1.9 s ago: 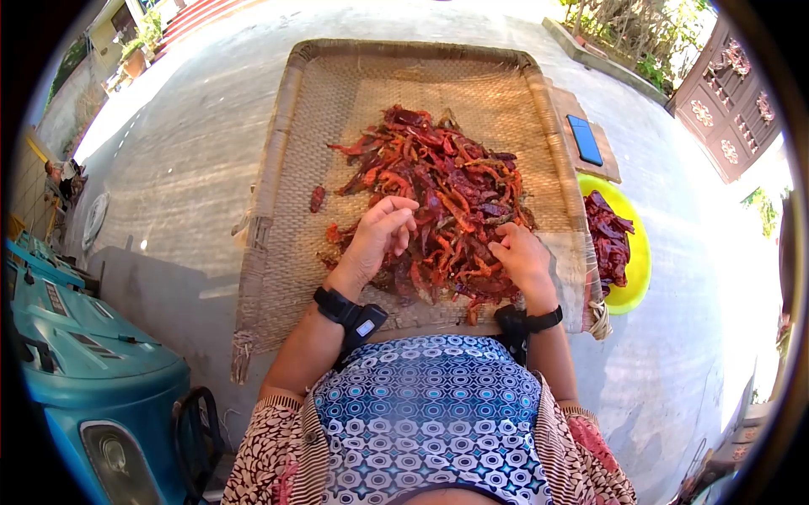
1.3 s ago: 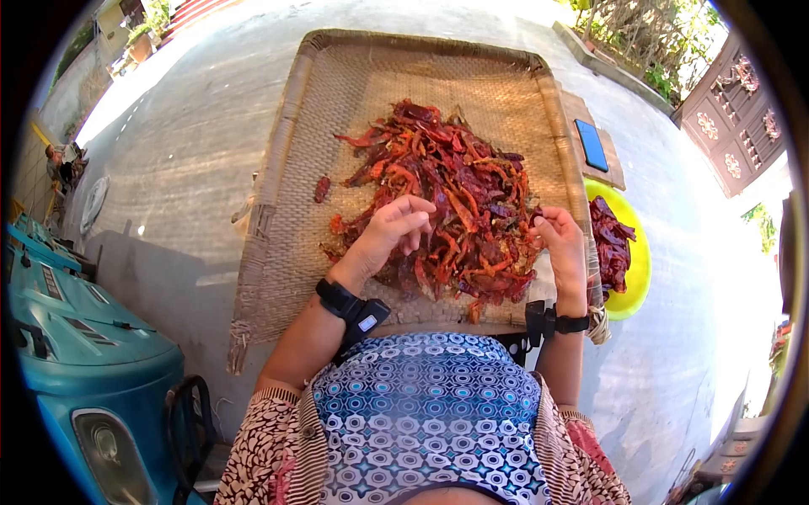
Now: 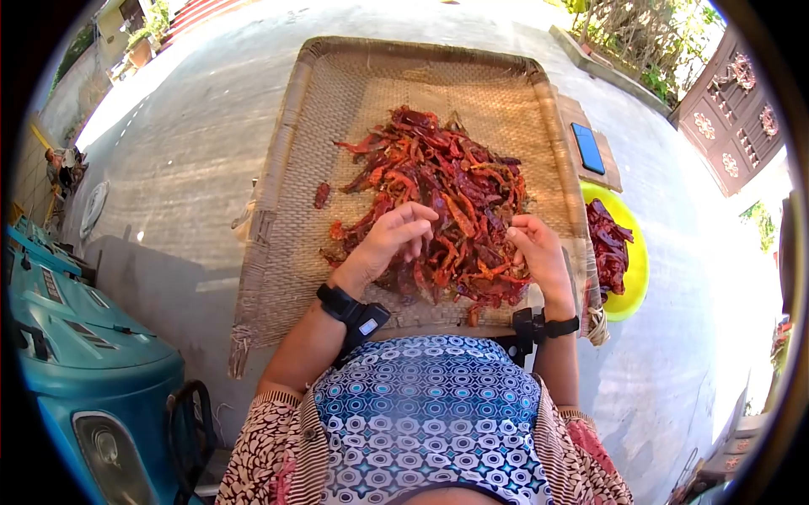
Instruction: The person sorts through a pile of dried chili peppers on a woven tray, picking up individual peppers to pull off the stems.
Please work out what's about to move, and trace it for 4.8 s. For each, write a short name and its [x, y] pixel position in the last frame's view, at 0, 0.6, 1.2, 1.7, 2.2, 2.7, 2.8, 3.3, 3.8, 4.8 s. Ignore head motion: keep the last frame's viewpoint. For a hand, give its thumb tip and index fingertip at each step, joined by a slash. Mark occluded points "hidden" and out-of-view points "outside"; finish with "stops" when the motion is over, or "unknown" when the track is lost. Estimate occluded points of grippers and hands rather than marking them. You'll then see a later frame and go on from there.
small dried red chili: hidden [447, 251] [578, 202] hidden hidden hidden hidden hidden hidden hidden
thin dark red chili: hidden hidden hidden [499, 226] [454, 238] [596, 199] [636, 220] hidden hidden hidden
wide purple-red chili: [437, 206] [437, 206] [437, 206] [437, 206] [437, 206] [437, 206] [437, 206] [437, 206] [449, 219] hidden
left hand: [424, 221]/[434, 218] [440, 238]/[444, 240] [436, 227]/[447, 221] [434, 226]/[446, 220] [439, 229]/[446, 222] [422, 213]/[431, 202] [415, 208]/[427, 198] [417, 209]/[427, 199] [425, 214]/[433, 208] [386, 194]/[395, 190]
right hand: [512, 230]/[510, 225] [458, 262]/[459, 252] [581, 221]/[572, 215] [503, 233]/[509, 218] [469, 250]/[468, 245] [597, 217]/[586, 207] [608, 217]/[595, 205] [479, 208]/[471, 202] [474, 230]/[477, 232] [501, 229]/[500, 221]

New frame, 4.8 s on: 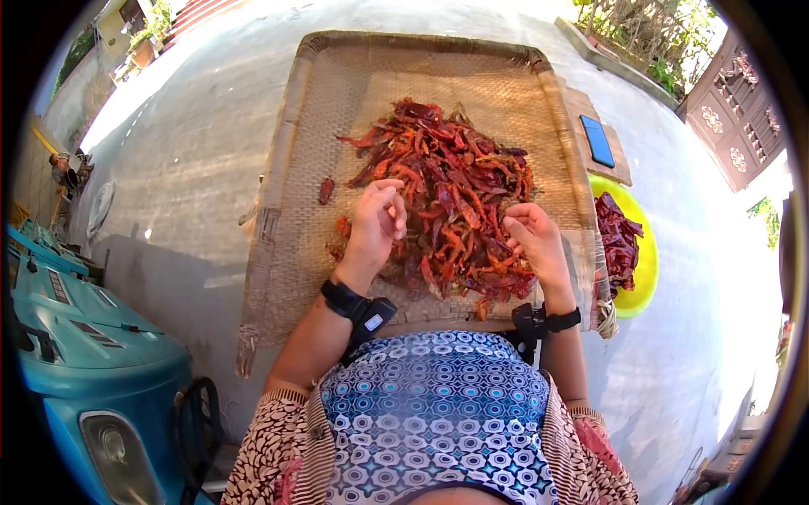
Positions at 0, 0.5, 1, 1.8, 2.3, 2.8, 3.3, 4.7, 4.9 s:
slim orange-red chili: hidden [485, 224] [481, 209] [608, 191] hidden hidden hidden hidden hidden
dried red chili: hidden hidden hidden hidden [461, 218] [456, 241] [611, 209] hidden hidden
dark red dried chili: hidden hidden hidden hidden hidden hidden hidden [467, 233] [547, 207]
left hand: [389, 188]/[398, 184] [402, 193]/[411, 190] [420, 203]/[425, 194] [443, 231]/[445, 203] [447, 241]/[458, 225] [451, 245]/[449, 239] [408, 199]/[406, 184] [442, 225]/[447, 211] [393, 195]/[381, 177]
right hand: [507, 223]/[506, 215] [483, 230]/[486, 227] [481, 239]/[488, 233] [621, 225]/[610, 217] [507, 224]/[508, 208] [472, 238]/[468, 231] [615, 223]/[606, 217] [490, 231]/[483, 228] [562, 214]/[553, 208]

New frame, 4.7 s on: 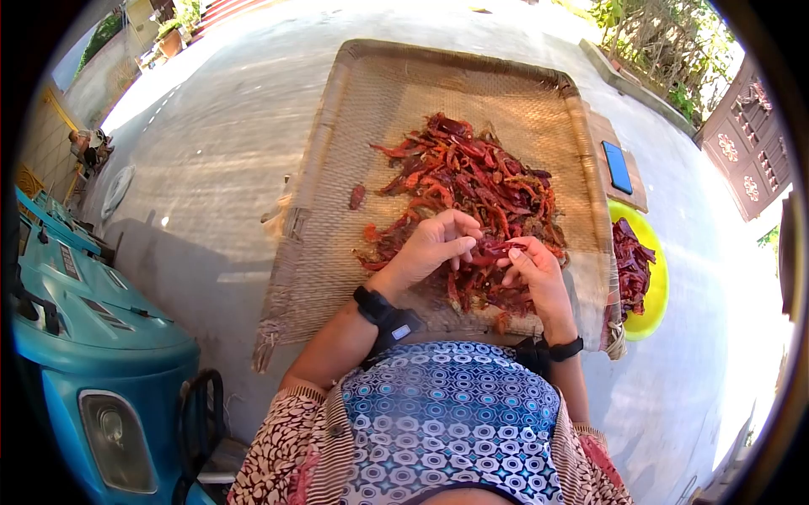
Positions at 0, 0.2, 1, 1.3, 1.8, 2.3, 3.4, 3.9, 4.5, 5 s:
dark red dried chili: [494, 249] [569, 229] hidden hidden hidden hidden hidden hidden hidden hidden
small dark red chili: hidden hidden hidden [400, 194] [474, 254] hidden hidden hidden hidden hidden
bright orange-red chili: hidden hidden hidden hidden hidden hidden hidden hidden [388, 177] [406, 174]
pile of dried chilies: [470, 211] [470, 211] [470, 211] [470, 211] [470, 211] [470, 211] [460, 213] [464, 232] [475, 233] [474, 242]
left hand: [472, 240]/[477, 226] [426, 207]/[414, 189] [385, 217]/[382, 206] [406, 201]/[402, 191] [475, 245]/[474, 238] [406, 197]/[398, 181] [422, 200]/[412, 188] [421, 217]/[412, 209] [395, 195]/[383, 187] [406, 195]/[399, 179]
right hand: [516, 249]/[509, 245] [582, 236]/[575, 230] [579, 244]/[575, 236] [559, 240]/[553, 234] [481, 265]/[480, 271] [641, 247]/[629, 233] [433, 121]/[444, 112] [437, 168]/[455, 168] [473, 173]/[475, 162] [476, 192]/[475, 190]

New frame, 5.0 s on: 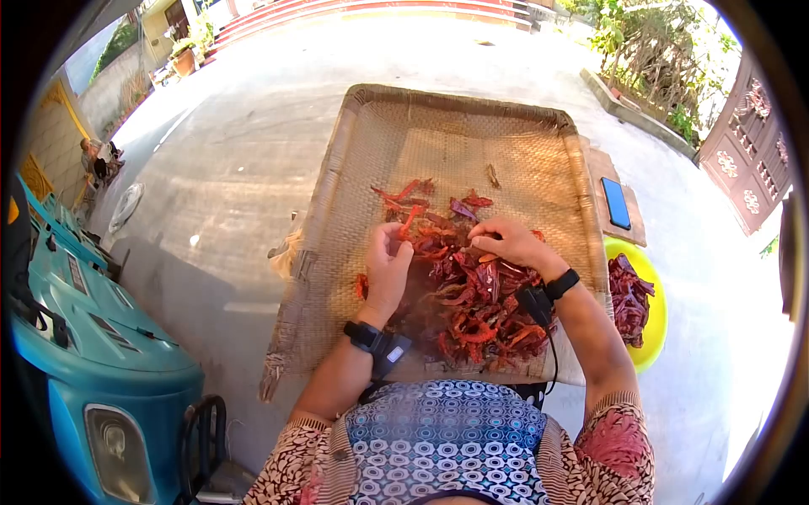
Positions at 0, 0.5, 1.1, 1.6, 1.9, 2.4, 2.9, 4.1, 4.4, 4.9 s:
bright orange-red chili: [408, 223] [454, 248] [572, 234] hidden hidden hidden hidden hidden hidden hidden
long dark red chili: hidden hidden [430, 265] [456, 265] [470, 273] [606, 248] hidden hidden hidden hidden
broad dark red chili: hidden hidden hidden hidden hidden hidden [448, 264] [481, 279] [624, 260] hidden
left hand: [408, 243]/[402, 228] [443, 264]/[446, 244] [430, 277]/[436, 256] [452, 274]/[459, 250] [461, 288]/[469, 258] [453, 275]/[458, 256] [454, 285]/[453, 249] [457, 269]/[464, 264] [467, 298]/[475, 276] [460, 285]/[471, 265]
right hand: [474, 240]/[474, 237] [466, 246]/[466, 225] [589, 245]/[582, 233] [536, 269]/[529, 262] [470, 289]/[469, 290] [612, 270]/[601, 266] [576, 275]/[569, 271] [499, 295]/[491, 298] [621, 278]/[609, 271] [560, 277]/[555, 271]

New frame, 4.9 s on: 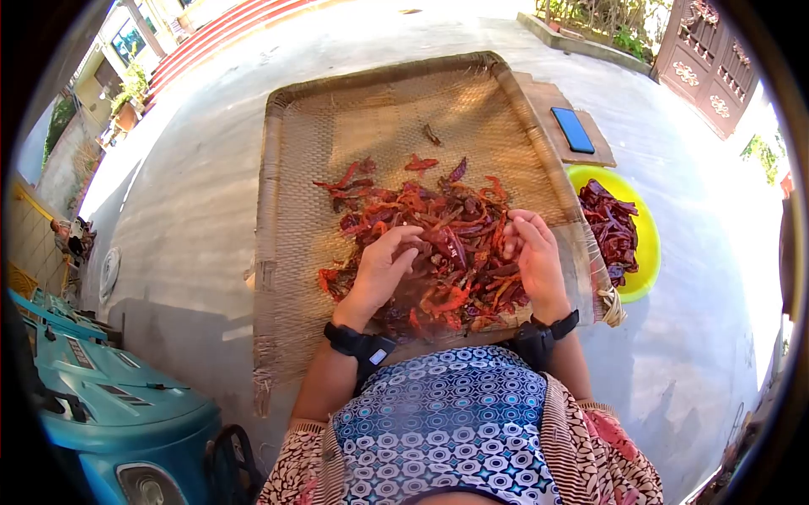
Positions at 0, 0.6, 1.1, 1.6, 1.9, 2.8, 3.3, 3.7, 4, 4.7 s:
brownish red dried chili: [415, 245] [438, 249] hidden hidden hidden hidden hidden hidden hidden hidden
wide maroon chili: hidden hidden hidden hidden hidden [446, 244] [431, 255] [452, 234] [592, 198] hidden
slender dark red chili: hidden hidden hidden hidden hidden hidden hidden hidden [394, 254] [403, 240]
left hand: [415, 254]/[420, 231] [425, 256]/[427, 236] [429, 265]/[436, 239] [432, 265]/[434, 232] [423, 255]/[424, 225] [378, 239]/[374, 228] [427, 256]/[423, 239] [409, 246]/[407, 236] [399, 269]/[393, 257] [393, 248]/[384, 237]
right hand: [519, 219]/[513, 213] [456, 252]/[455, 255] [583, 214]/[572, 210] [447, 269]/[449, 255] [462, 251]/[464, 249] [459, 261]/[465, 236] [446, 279]/[449, 259] [468, 249]/[470, 245] [597, 204]/[579, 196] [472, 244]/[466, 243]

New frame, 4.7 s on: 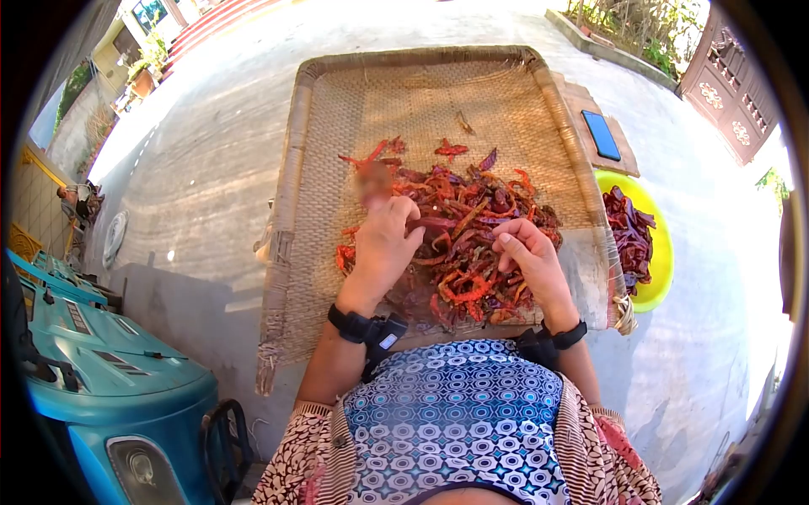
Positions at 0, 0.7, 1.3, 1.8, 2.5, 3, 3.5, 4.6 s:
slender dark red chili: [434, 223] [612, 195] hidden hidden hidden hidden hidden hidden
short red dried chili: hidden hidden [444, 228] [470, 239] hidden hidden hidden hidden
left hand: [421, 230]/[415, 218] [436, 234]/[439, 217] [442, 228]/[443, 220] [453, 240]/[461, 240] [460, 258]/[464, 238] [462, 261]/[461, 253] [459, 249]/[460, 239] [458, 250]/[452, 204]
right hand: [504, 234]/[497, 232] [618, 211]/[607, 202] [511, 229]/[505, 222] [490, 238]/[485, 242] [543, 218]/[536, 215] [512, 222]/[514, 201] [515, 231]/[520, 211] [607, 217]/[597, 208]

